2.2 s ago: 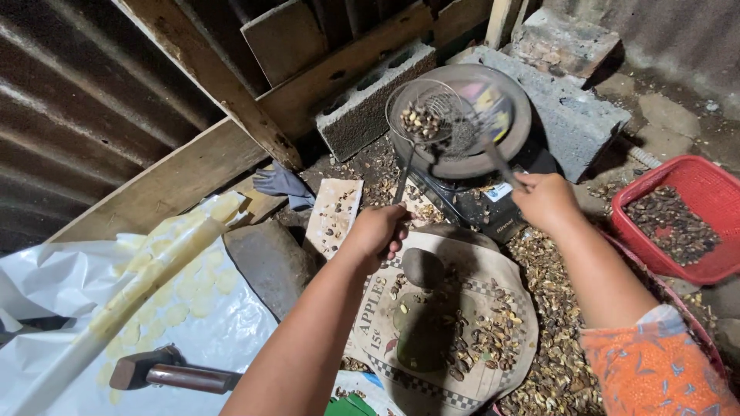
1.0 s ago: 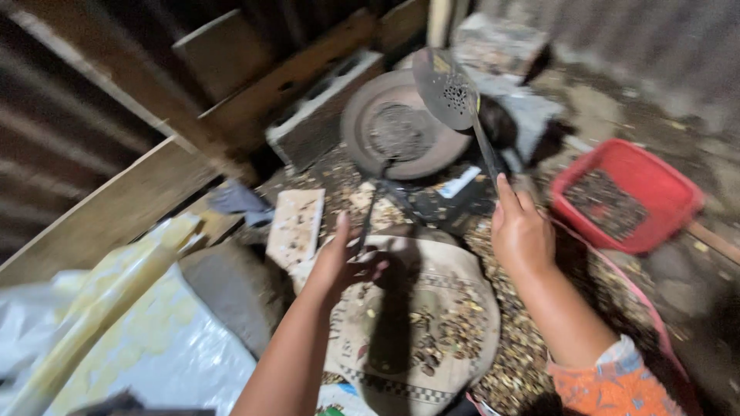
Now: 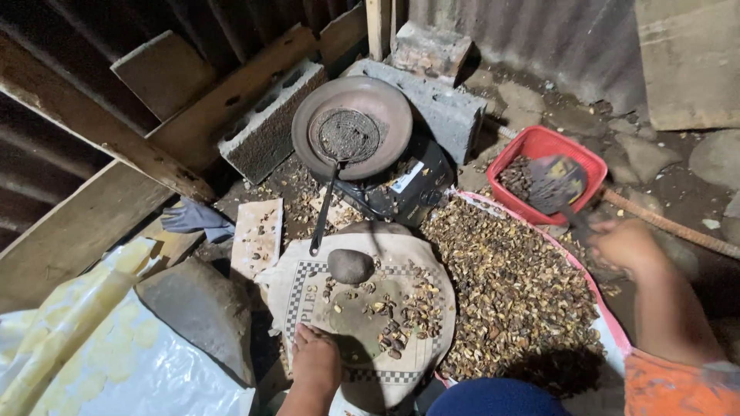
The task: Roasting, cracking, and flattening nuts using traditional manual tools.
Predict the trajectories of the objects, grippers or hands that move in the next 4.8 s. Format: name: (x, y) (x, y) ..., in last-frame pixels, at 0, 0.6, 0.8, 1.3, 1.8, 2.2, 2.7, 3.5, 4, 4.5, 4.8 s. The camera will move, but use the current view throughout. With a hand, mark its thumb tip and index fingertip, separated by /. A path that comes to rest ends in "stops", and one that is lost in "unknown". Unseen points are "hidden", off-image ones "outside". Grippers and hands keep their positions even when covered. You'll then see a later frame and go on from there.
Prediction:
wire strainer with long handle: (341, 157) (341, 157) (341, 157) (341, 157) (339, 149) (317, 125) (308, 116) (299, 117) (308, 135) (345, 159) (332, 180)
perforated metal skimmer spatula: (567, 206) (524, 197) (521, 194) (532, 189) (487, 155) (408, 116) (374, 149) (346, 140) (411, 111) (570, 229) (487, 283)
red plastic basket of nuts: (546, 176) (513, 169) (510, 170) (515, 161) (517, 176) stops
left hand: (326, 350)/(307, 327) (320, 356)/(315, 332) (333, 359)/(337, 354) (294, 283)/(311, 278) (321, 203)/(336, 210) (290, 195)/(308, 209) (278, 189)/(299, 204) (264, 193)/(287, 206) (285, 207)/(305, 220) (316, 227)/(339, 235) (296, 320)/(294, 310)
right hand: (594, 245)/(590, 239) (555, 236)/(547, 227) (551, 236)/(544, 228) (568, 248)/(562, 237) (559, 223)/(546, 206) (471, 173)/(468, 161) (428, 181)/(429, 168) (417, 194)/(408, 177) (461, 186)/(467, 165) (564, 263)/(567, 250) (334, 315)/(321, 307)

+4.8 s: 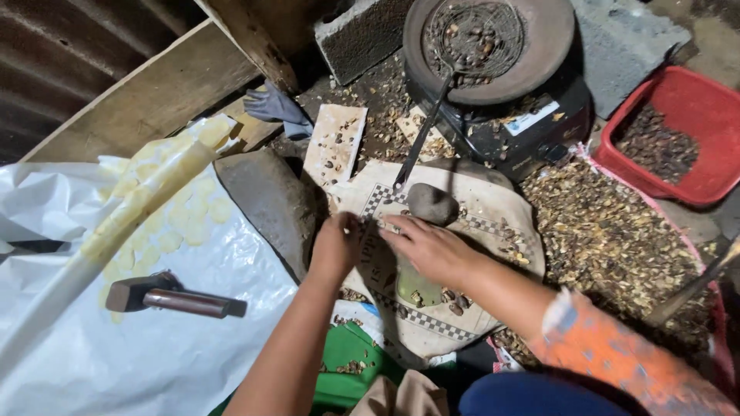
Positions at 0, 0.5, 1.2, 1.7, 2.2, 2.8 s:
square-headed hammer with dark handle: (164, 298) (164, 298) (164, 298) (164, 298) (45, 317) (99, 290)
left hand: (358, 229)/(357, 218) (427, 267)/(417, 250) (410, 259)/(414, 246) (406, 270)/(413, 256) (144, 266)/(145, 249) (103, 275)/(95, 263)
right hand: (409, 238)/(395, 225) (441, 301)/(447, 286) (503, 256)/(500, 249) (475, 257)/(471, 252) (253, 284)/(252, 273) (222, 274)/(233, 256)

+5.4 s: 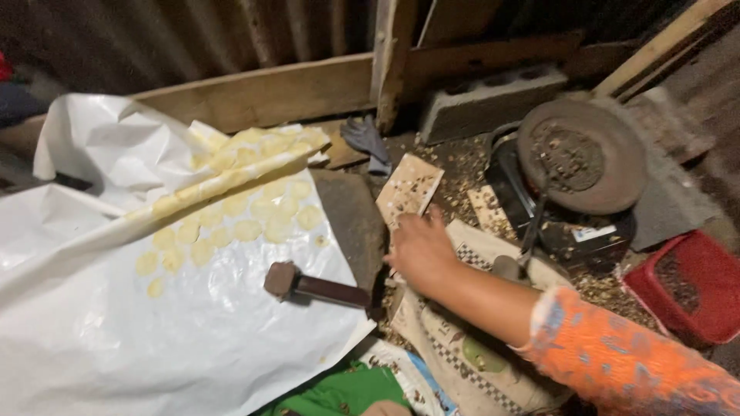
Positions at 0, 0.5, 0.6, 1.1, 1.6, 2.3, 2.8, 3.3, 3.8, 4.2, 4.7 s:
wire strainer with long handle: (552, 177) (552, 177) (584, 163) (625, 164) (619, 165) (597, 130) (589, 149) (631, 172) stops
round grey pounding stone: (508, 269) (508, 269) (508, 269) (546, 270) (554, 283) (578, 320) (578, 320) (578, 320) (578, 320) (578, 320) (602, 331)
right hand: (389, 261)/(403, 238) (575, 219)/(565, 223) (545, 217)/(533, 218) (652, 248)/(643, 232) (676, 254)/(665, 231) (584, 131)/(615, 129) (674, 243)/(672, 249) (576, 140)/(603, 134) (607, 140)/(605, 145) (554, 271)/(542, 270) (581, 342)/(587, 319)

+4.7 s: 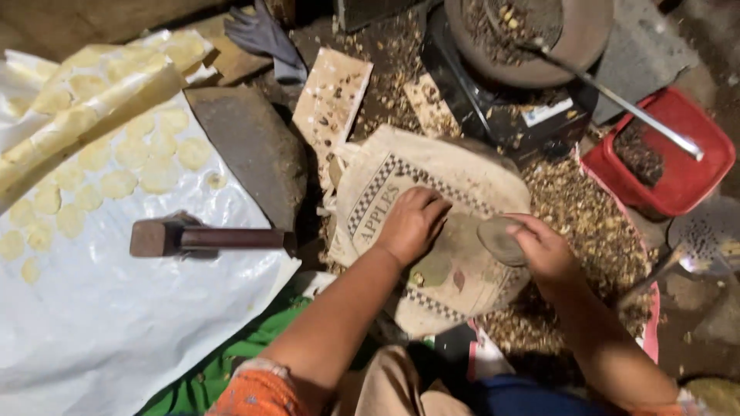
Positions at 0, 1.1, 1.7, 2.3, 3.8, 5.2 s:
round grey pounding stone: (504, 240) (471, 226) (468, 218) (448, 219) (442, 237) (446, 212)
left hand: (445, 219)/(448, 207) (444, 224)/(439, 213) (439, 230)/(432, 207) (436, 230)/(431, 214) (415, 216)/(413, 210) (412, 227)/(413, 212)
right hand: (493, 247)/(501, 222) (463, 228)/(470, 204) (461, 221)/(464, 194) (451, 226)/(452, 198) (438, 241)/(441, 214) (442, 220)/(444, 195)

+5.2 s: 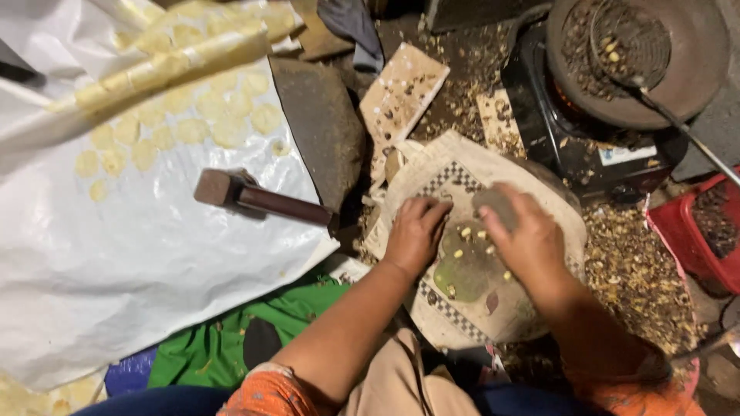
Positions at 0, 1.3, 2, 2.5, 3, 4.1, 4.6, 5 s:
round grey pounding stone: (495, 209) (488, 218) (485, 199) (501, 204) (488, 217) (486, 213) (471, 199) (497, 206)
left hand: (447, 220)/(451, 206) (451, 220)/(449, 211) (447, 211)/(445, 204) (455, 223)/(462, 204) (460, 220)/(456, 209) (451, 217)/(448, 186) (444, 229)/(432, 192) (439, 233)/(428, 198)
right hand: (480, 219)/(487, 194) (469, 216)/(484, 197) (476, 209)/(480, 185) (486, 207)/(498, 185) (477, 219)/(490, 200) (471, 224)/(478, 196) (460, 208)/(470, 184) (480, 214)/(483, 183)

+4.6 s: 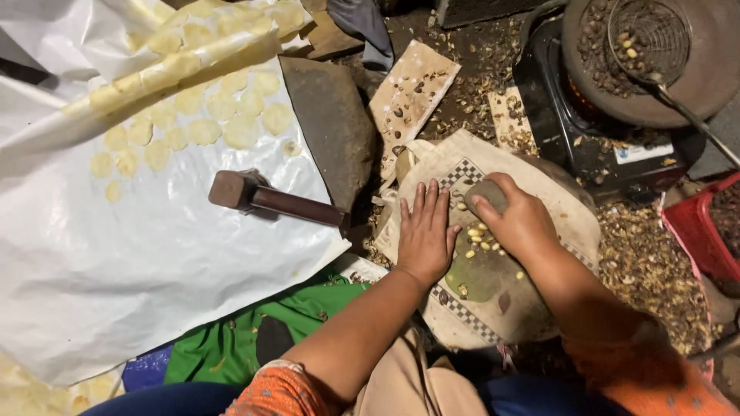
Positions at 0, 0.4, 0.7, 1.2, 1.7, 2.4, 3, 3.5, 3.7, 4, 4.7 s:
round grey pounding stone: (486, 198) (511, 204) (527, 195) stops
left hand: (458, 227)/(444, 191) (453, 232)/(441, 197) (410, 251)/(406, 219) (339, 218)/(347, 207) (358, 209)/(356, 205) (444, 246)/(457, 255) (459, 238)/(466, 227) (460, 235)/(463, 232) (439, 207)/(439, 227) (456, 232)/(460, 234) (458, 262)/(456, 251)
right hand: (473, 207)/(483, 182) (494, 212)/(496, 181) (510, 223)/(515, 185) (532, 233)/(533, 211) (517, 240)/(517, 239) (503, 233)/(511, 227) (519, 246)/(514, 241) (537, 262)/(529, 249) (514, 269)/(510, 255) (488, 253)/(481, 248) (492, 232)/(487, 226)

